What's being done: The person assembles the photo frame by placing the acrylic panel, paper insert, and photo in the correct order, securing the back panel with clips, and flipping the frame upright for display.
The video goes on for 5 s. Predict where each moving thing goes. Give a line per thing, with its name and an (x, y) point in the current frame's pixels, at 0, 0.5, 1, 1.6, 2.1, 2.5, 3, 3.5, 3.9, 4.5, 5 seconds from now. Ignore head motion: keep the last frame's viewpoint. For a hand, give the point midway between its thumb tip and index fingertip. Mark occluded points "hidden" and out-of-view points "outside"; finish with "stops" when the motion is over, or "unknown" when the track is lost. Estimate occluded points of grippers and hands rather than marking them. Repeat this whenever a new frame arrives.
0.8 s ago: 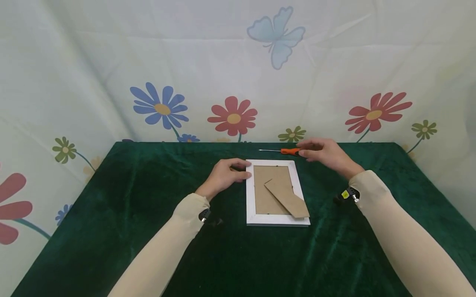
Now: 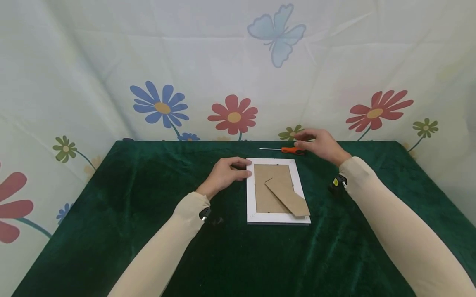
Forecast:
orange-handled screwdriver: (283, 149) (283, 149) (283, 150) (285, 150) (289, 144) (294, 144) (298, 150) (307, 157) (314, 164) (319, 175) (322, 182)
right hand: (288, 141) (286, 145) (283, 149) (283, 152) (286, 147) (291, 146) (295, 151) (304, 158) (310, 164) (314, 174) (317, 179)

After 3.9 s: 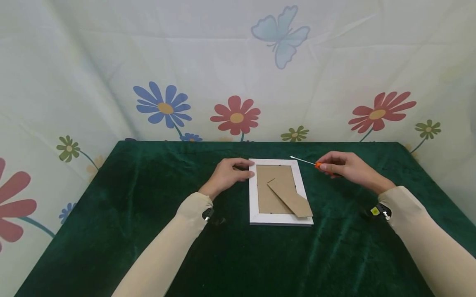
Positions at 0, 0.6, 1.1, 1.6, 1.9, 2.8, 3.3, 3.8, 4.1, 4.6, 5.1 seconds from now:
orange-handled screwdriver: (317, 165) (322, 176) (324, 183) stops
right hand: (313, 165) (317, 175) (319, 180) stops

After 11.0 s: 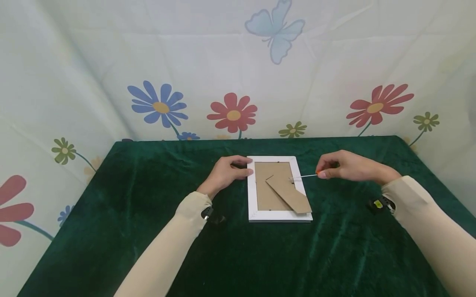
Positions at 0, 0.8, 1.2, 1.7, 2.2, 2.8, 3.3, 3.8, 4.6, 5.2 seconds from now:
orange-handled screwdriver: (318, 174) (301, 161) (300, 164) (302, 158) (304, 160) (303, 163) stops
right hand: (310, 175) (294, 162) (293, 165) (295, 161) (298, 160) (298, 162) (299, 162) (299, 164) stops

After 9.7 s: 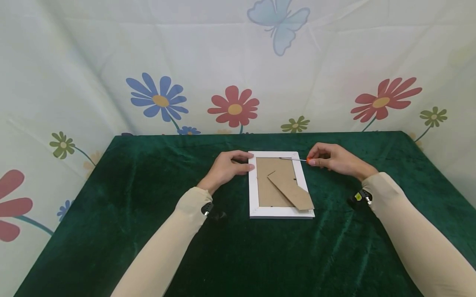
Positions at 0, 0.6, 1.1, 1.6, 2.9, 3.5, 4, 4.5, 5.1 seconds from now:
orange-handled screwdriver: (308, 160) (308, 161) (308, 160) (308, 160) (308, 160) (308, 161) (308, 160) (305, 161) (297, 164)
right hand: (301, 160) (302, 161) (302, 162) (303, 161) (303, 162) (302, 163) (301, 161) (299, 161) (291, 165)

